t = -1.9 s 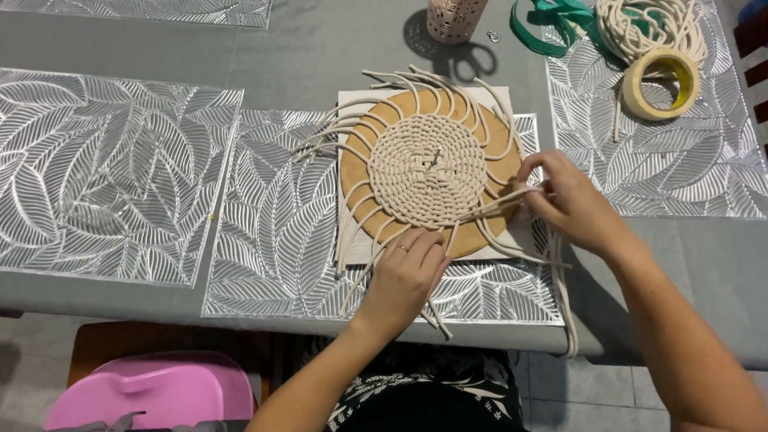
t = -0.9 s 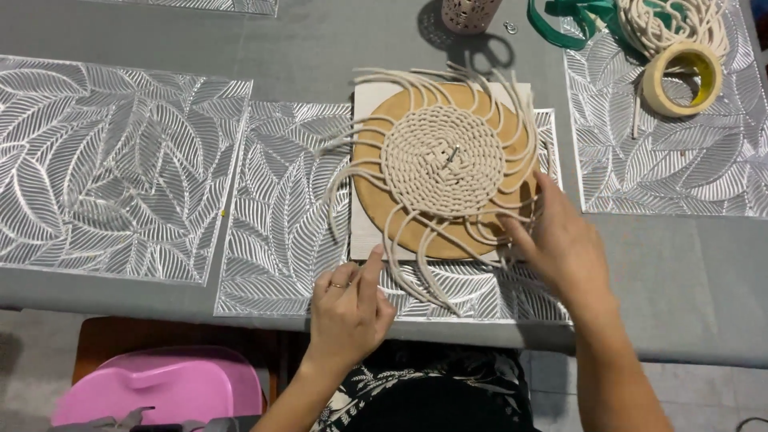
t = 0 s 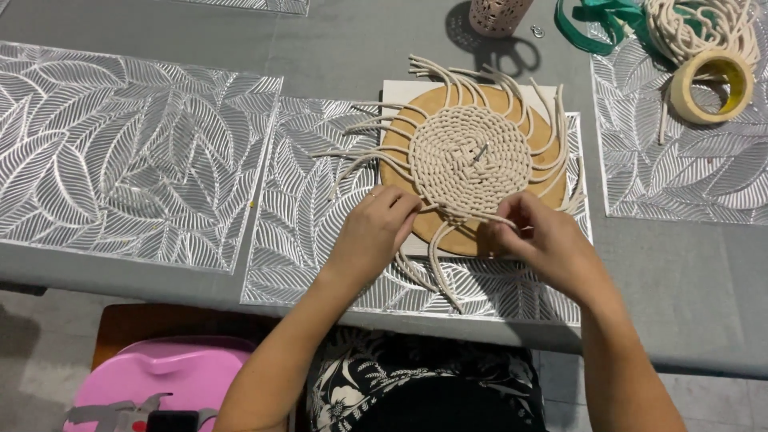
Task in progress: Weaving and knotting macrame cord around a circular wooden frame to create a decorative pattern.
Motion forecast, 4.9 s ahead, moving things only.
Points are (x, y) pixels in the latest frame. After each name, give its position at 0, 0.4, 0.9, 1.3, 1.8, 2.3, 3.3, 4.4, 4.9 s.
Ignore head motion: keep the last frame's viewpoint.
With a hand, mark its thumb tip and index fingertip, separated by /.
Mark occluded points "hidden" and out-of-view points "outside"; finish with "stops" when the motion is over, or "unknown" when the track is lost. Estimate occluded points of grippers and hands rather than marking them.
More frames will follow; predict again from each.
left hand: (416, 214)/(419, 206) (417, 215)/(418, 206) (433, 215)/(432, 208) (450, 222)/(440, 216) (462, 210)/(447, 224) (434, 236)/(422, 222) (453, 229)/(443, 220) (469, 234)/(460, 225) (481, 212)/(459, 226)
right hand: (488, 233)/(494, 223) (470, 221)/(474, 214) (481, 238)/(470, 231) (477, 241)/(467, 229) (472, 240)/(470, 231) (479, 232)/(489, 220) (509, 248)/(494, 245) (502, 242)/(491, 242) (500, 246)/(492, 244)

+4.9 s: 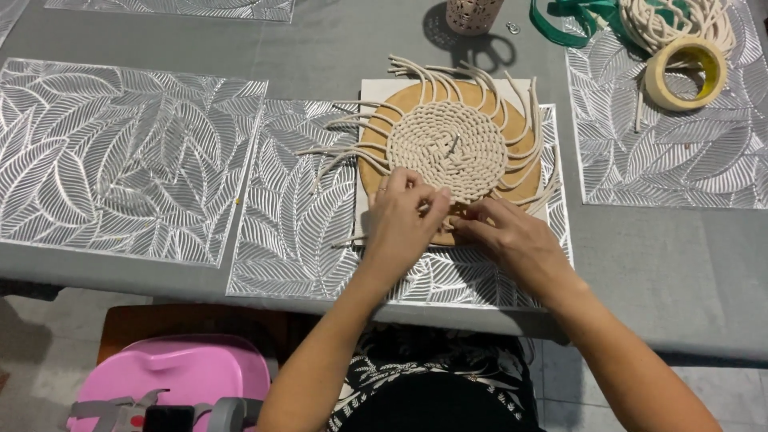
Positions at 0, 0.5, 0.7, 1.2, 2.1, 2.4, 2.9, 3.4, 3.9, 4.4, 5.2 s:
left hand: (450, 198)/(433, 213) (446, 237)/(419, 219) (447, 220)/(432, 216) (440, 222)/(426, 222) (481, 214)/(475, 206) (478, 215)/(478, 207) (474, 225)/(467, 211) (452, 328)/(453, 307) (445, 310)/(468, 235) (450, 294)/(471, 239) (496, 198)/(494, 195)
right hand: (473, 232)/(466, 230) (469, 221)/(473, 200) (461, 221)/(467, 210) (471, 221)/(469, 219) (493, 232)/(489, 217) (499, 236)/(492, 215) (493, 227)/(491, 222) (479, 215)/(491, 215) (479, 200)/(485, 195) (516, 214)/(512, 220) (509, 222)/(500, 214)

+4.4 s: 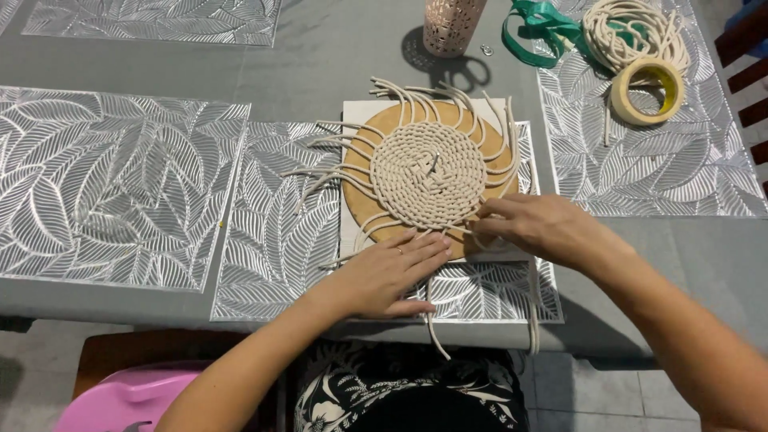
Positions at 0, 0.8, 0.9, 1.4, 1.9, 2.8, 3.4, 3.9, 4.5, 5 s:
left hand: (438, 310)/(456, 254) (478, 213)/(476, 210) (480, 215)/(477, 209) (473, 230)/(461, 216) (472, 310)/(477, 297) (457, 282)/(473, 229) (457, 284)/(464, 227) (455, 284)/(463, 229) (445, 279)/(468, 228) (407, 315)/(397, 263)
right hand: (498, 229)/(495, 235) (492, 237)/(482, 230) (490, 235)/(480, 229) (486, 234)/(476, 227) (484, 229)/(477, 218) (473, 208)/(472, 204) (661, 419)/(655, 423) (486, 260)/(506, 245) (521, 186)/(524, 165) (478, 145)/(491, 111)

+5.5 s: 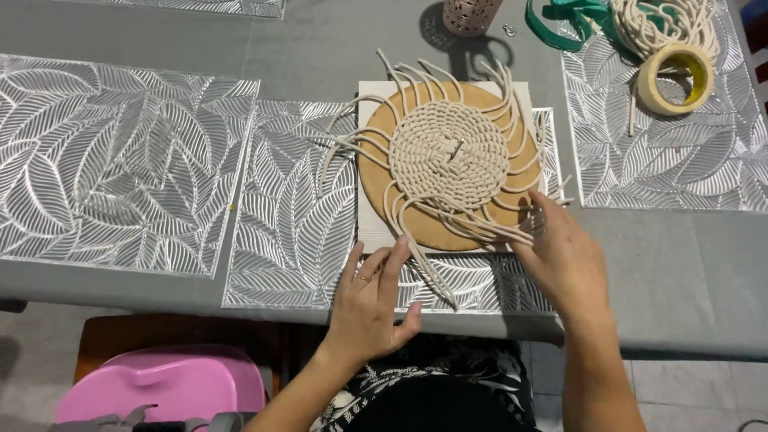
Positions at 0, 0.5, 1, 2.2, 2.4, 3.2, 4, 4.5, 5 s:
left hand: (418, 299)/(403, 243) (413, 210)/(407, 203) (404, 204)/(400, 201) (438, 219)/(443, 210) (411, 231)/(415, 242) (441, 219)/(431, 213) (467, 216)/(468, 215) (470, 193)/(465, 184) (439, 311)/(460, 297)
right hand: (515, 242)/(527, 191) (446, 219)/(450, 198) (458, 228)/(448, 215) (477, 232)/(464, 220) (473, 223)/(466, 216) (458, 224)/(464, 216) (497, 243)/(481, 231) (496, 244)/(476, 233) (486, 224)/(494, 214)

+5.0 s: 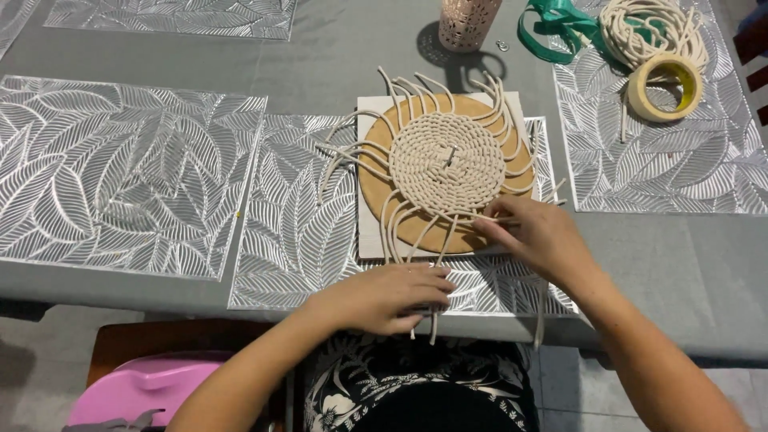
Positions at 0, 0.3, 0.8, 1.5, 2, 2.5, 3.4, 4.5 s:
left hand: (431, 312)/(451, 299) (437, 249)/(458, 235) (431, 269)/(455, 236) (503, 214)/(494, 210) (465, 201)/(472, 208) (462, 279)/(470, 273) (460, 276)/(477, 231) (490, 202)/(493, 201)
right hand: (477, 229)/(485, 219) (472, 217)/(478, 212) (497, 242)/(487, 233) (502, 235)/(498, 227) (496, 232)/(492, 224) (485, 211)/(489, 202) (524, 242)/(511, 231) (523, 218)/(524, 220)

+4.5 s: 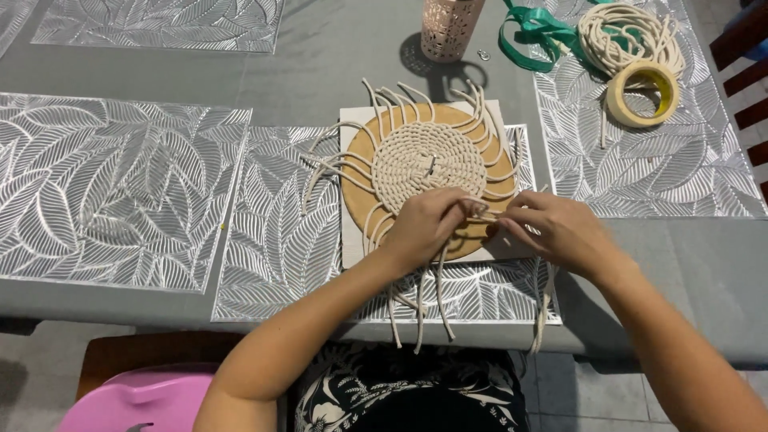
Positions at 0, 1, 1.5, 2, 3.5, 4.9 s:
left hand: (471, 211)/(474, 210) (436, 277)/(469, 251) (465, 285)/(470, 226) (468, 277)/(474, 229) (488, 267)/(501, 247) (359, 282)/(352, 250)
right hand: (504, 226)/(506, 228) (489, 213)/(493, 199) (496, 204)/(500, 218) (521, 222)/(503, 205) (499, 192)/(500, 171) (482, 143)/(485, 125)

